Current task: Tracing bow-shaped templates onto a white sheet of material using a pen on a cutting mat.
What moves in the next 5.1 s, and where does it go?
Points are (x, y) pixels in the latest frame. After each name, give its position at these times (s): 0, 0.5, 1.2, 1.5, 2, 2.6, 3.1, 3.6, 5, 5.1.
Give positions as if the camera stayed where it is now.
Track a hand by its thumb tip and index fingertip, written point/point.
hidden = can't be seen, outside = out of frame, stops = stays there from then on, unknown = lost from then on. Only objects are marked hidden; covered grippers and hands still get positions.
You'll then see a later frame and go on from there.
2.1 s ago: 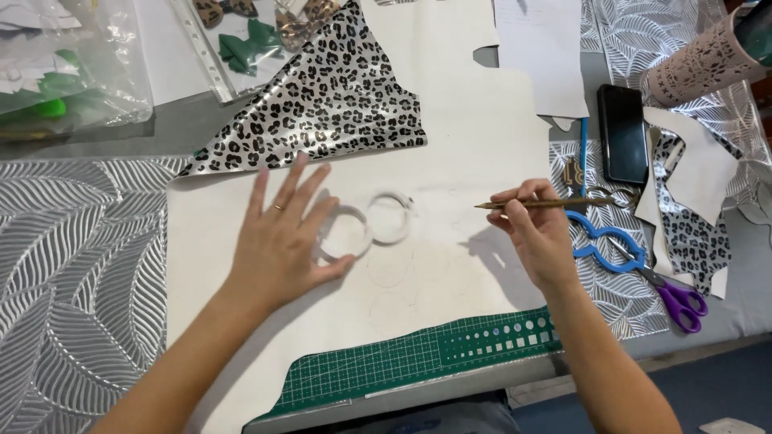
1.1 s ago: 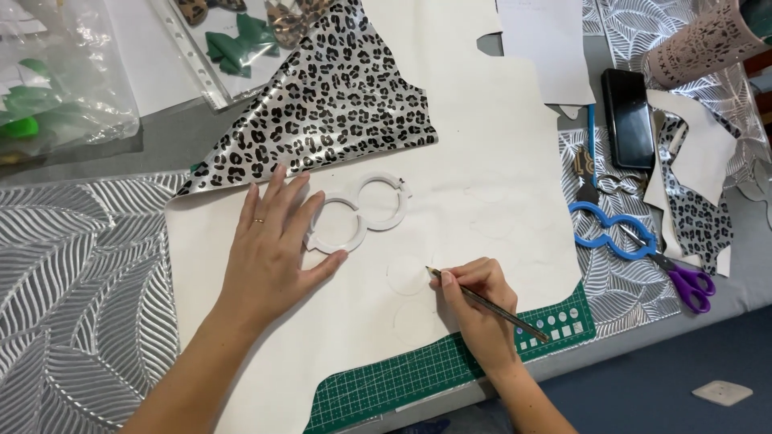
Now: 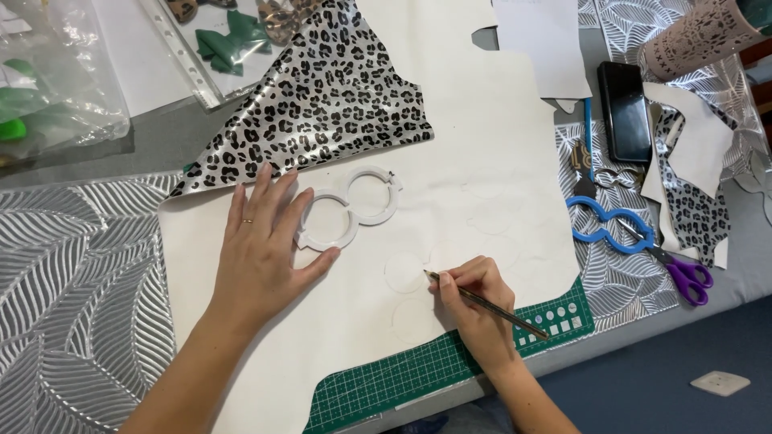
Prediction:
white double-ring bow template: (350, 210) (350, 209) (350, 209) (350, 209) (350, 209) (347, 210) (348, 211) (348, 210) (434, 226) (433, 225)
brown pencil: (485, 304) (496, 299) (525, 288) (534, 286) (537, 289) (445, 302) (454, 306) (471, 303) (518, 220) (518, 219)
left hand: (335, 250)/(311, 192) (335, 249)/(311, 193) (336, 251)/(310, 192) (335, 251)/(311, 192) (336, 250)/(310, 193) (337, 251)/(309, 193) (337, 250)/(311, 193) (342, 255)/(310, 191) (418, 262)/(406, 202) (416, 262)/(404, 200)
right hand: (444, 278)/(453, 282) (454, 272)/(465, 280) (487, 258)/(497, 267) (494, 256)/(504, 265) (496, 258)/(506, 268) (401, 283)/(413, 285) (410, 283)/(420, 289) (425, 278)/(436, 284) (481, 223)/(475, 199) (481, 221)/(475, 199)

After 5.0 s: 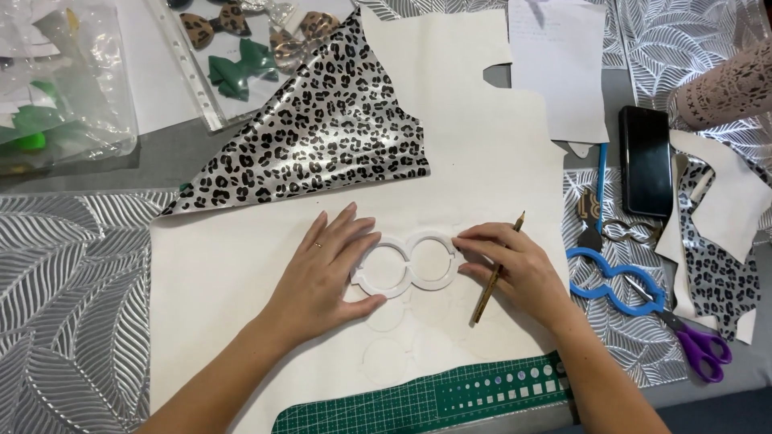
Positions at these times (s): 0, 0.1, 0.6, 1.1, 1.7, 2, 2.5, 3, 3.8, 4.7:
white double-ring bow template: (408, 265) (408, 264) (406, 261) (406, 261) (400, 260) (389, 261) (386, 263) (387, 262) (399, 260) (401, 260)
brown pencil: (497, 269) (497, 267) (497, 266) (495, 266) (531, 266) (428, 230) (414, 237) (424, 250) (458, 260) (470, 233)
right hand: (458, 266)/(456, 241) (459, 264)/(455, 241) (457, 262)/(454, 237) (458, 262)/(453, 239) (513, 262)/(469, 250) (384, 256)/(400, 241) (367, 258)/(385, 249) (382, 246)/(397, 247) (412, 248)/(428, 253) (424, 232)/(440, 232)

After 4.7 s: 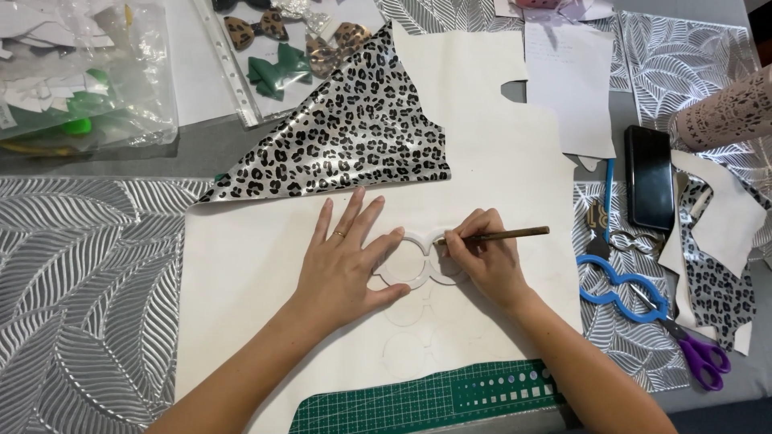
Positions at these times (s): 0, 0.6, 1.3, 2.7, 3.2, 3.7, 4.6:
brown pencil: (492, 236) (520, 259) (461, 249) (456, 219) (484, 220) (488, 257) (484, 215)
right hand: (448, 234)/(463, 234) (480, 244)/(494, 248) (414, 252)/(433, 248) (424, 245)/(439, 236) (444, 230)/(458, 227) (443, 255)/(463, 254) (458, 237)/(470, 231)

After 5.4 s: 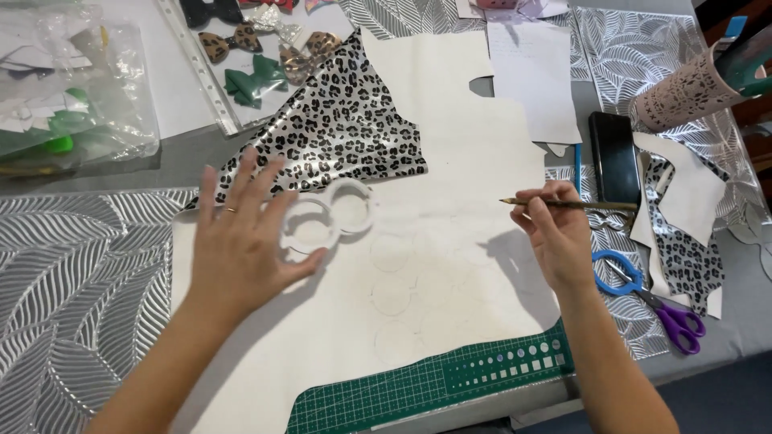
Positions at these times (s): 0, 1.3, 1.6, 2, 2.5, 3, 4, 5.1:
white double-ring bow template: (329, 217) (310, 223) stops
brown pencil: (567, 204) (461, 275) (465, 279) (463, 280) (508, 266) (500, 267) (426, 272) (582, 292)
left hand: (329, 259)/(295, 196) (295, 259)/(273, 204) (295, 258)/(273, 203) (295, 259)/(273, 203) (295, 259)/(273, 204) (294, 260)/(273, 203) (296, 261)/(272, 204) (299, 262)/(273, 210)
right hand: (533, 203)/(543, 199) (429, 249)/(436, 257) (430, 252)/(440, 262) (430, 253)/(439, 261) (475, 240)/(484, 249) (469, 240)/(477, 248) (388, 253)/(400, 260) (557, 253)/(573, 259)

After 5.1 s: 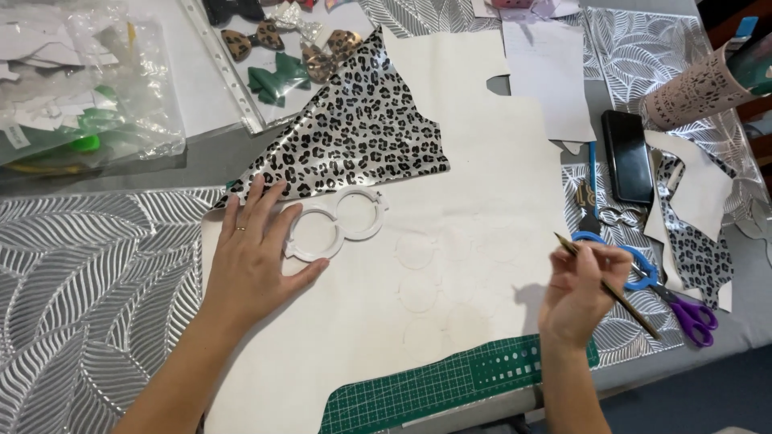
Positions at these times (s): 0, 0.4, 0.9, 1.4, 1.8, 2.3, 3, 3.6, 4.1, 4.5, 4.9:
brown pencil: (607, 287) (594, 300) (494, 269) (482, 269) (487, 270) stops
right hand: (580, 249)/(596, 255) (563, 265)/(579, 268) (457, 246)/(467, 255) (446, 247)/(456, 255) (450, 247)/(461, 255) (452, 244)/(460, 252) (457, 248)/(467, 257) (454, 252)/(465, 260) (448, 253)/(456, 260) (448, 255)/(459, 261) (453, 251)/(463, 259)

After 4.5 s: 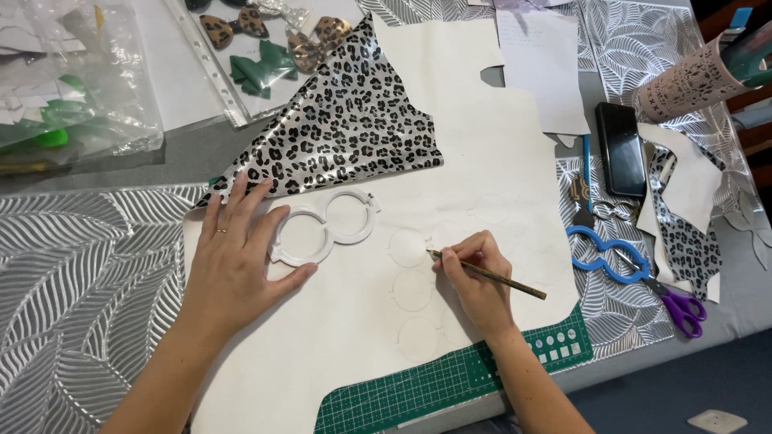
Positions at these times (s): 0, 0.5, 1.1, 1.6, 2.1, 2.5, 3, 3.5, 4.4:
white double-ring bow template: (327, 227) (326, 228) (326, 227) (277, 196) (342, 351) (354, 354) (352, 356) (345, 360) (344, 362)
brown pencil: (486, 272) (489, 271) (506, 274) (655, 354) (601, 390) (460, 365) (453, 360) (448, 359) (446, 359)
left hand: (314, 268)/(286, 211) (314, 268)/(286, 211) (316, 269)/(286, 213) (278, 266)/(209, 188) (324, 403)/(305, 321) (336, 401)/(322, 326) (333, 408)/(321, 330) (325, 406)/(314, 336) (324, 405)/(313, 339)
right hand: (446, 251)/(457, 257) (451, 247)/(462, 254) (467, 246)/(477, 253) (642, 303)/(666, 311) (586, 326)/(577, 306) (420, 358)/(415, 323) (410, 353)/(403, 327) (410, 354)/(402, 330) (408, 357)/(400, 333)

